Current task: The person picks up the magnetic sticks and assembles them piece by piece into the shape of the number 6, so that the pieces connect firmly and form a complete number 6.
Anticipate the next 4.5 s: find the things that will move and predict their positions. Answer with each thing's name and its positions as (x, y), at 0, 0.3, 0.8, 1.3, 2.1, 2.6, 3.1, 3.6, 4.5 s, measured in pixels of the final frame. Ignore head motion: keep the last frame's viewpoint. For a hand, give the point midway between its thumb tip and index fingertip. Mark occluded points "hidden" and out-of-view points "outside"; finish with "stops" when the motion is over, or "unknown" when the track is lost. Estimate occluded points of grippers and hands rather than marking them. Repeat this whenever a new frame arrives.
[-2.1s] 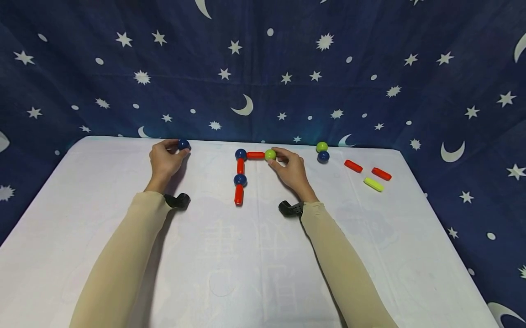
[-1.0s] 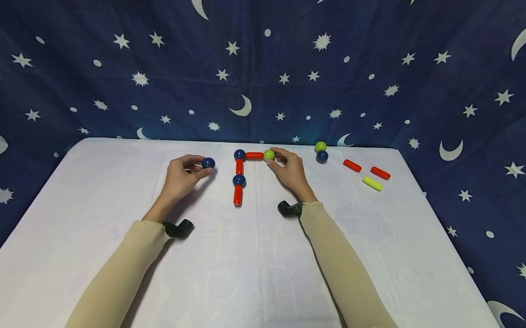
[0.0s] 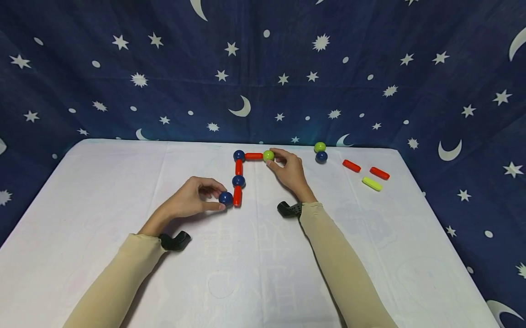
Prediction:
blue magnetic ball: (226, 199) (230, 208) (233, 211) (234, 212) (237, 212) stops
left hand: (226, 201) (230, 211) (235, 215) (235, 216) (234, 216) (243, 211) (243, 210) (236, 179) (240, 179)

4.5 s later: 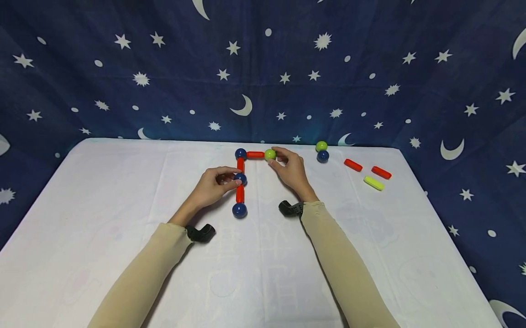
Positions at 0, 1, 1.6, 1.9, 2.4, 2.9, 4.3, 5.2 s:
yellow-green magnetic stick: (374, 183) (374, 183) (374, 183) (374, 183) (373, 182) (371, 181) (349, 166) (306, 154)
right hand: (272, 154) (281, 152) (310, 155) (334, 158) (367, 166) (375, 178) (348, 164) (303, 153)

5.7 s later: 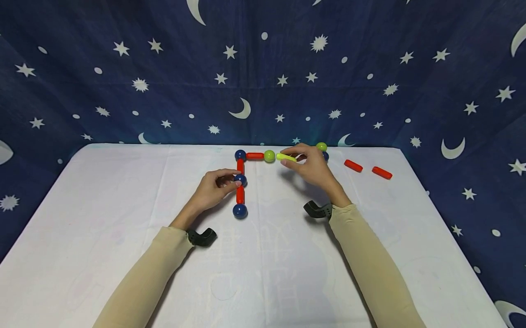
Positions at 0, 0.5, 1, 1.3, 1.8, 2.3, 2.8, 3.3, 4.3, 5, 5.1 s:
yellow-green magnetic stick: (286, 158) (276, 166) (271, 172) (265, 178) (261, 181) (258, 182) stops
right hand: (283, 158) (272, 166) (267, 174) (261, 180) (257, 182) (254, 183) (252, 184) (253, 183) (253, 181) stops

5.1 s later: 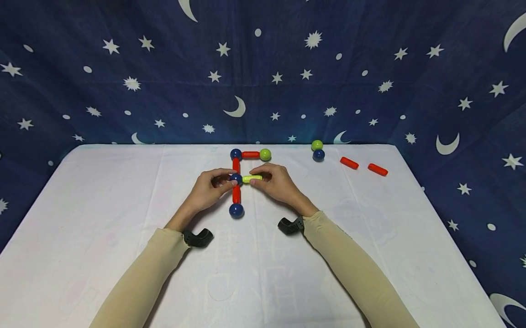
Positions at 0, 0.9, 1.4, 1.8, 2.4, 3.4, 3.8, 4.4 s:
blue magnetic ball: (319, 155) (319, 155) (319, 155) (319, 155) (318, 155) (294, 161) (292, 162) (290, 166)
right hand: (252, 178) (290, 153) (316, 145) (318, 151) (317, 153) (292, 161) (290, 162) (287, 168)

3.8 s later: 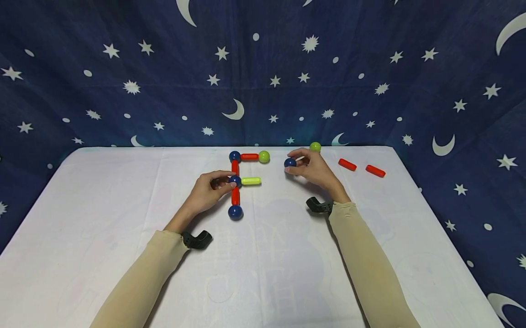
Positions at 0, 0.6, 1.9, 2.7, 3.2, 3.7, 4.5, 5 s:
blue magnetic ball: (290, 164) (288, 168) (268, 179) (267, 179) (267, 179) (267, 178) stops
right hand: (288, 164) (285, 169) (265, 180) (271, 174) (284, 166) (262, 180) stops

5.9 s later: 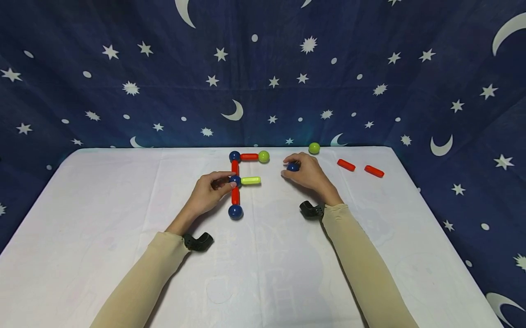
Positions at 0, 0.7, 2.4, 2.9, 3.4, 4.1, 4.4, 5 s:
red magnetic stick: (346, 165) hidden (320, 154) (304, 156) (285, 164) (265, 184) (259, 193) (253, 208)
right hand: (285, 168) (320, 154) (317, 153) (299, 157) (280, 166) (259, 186) (253, 197) (249, 212)

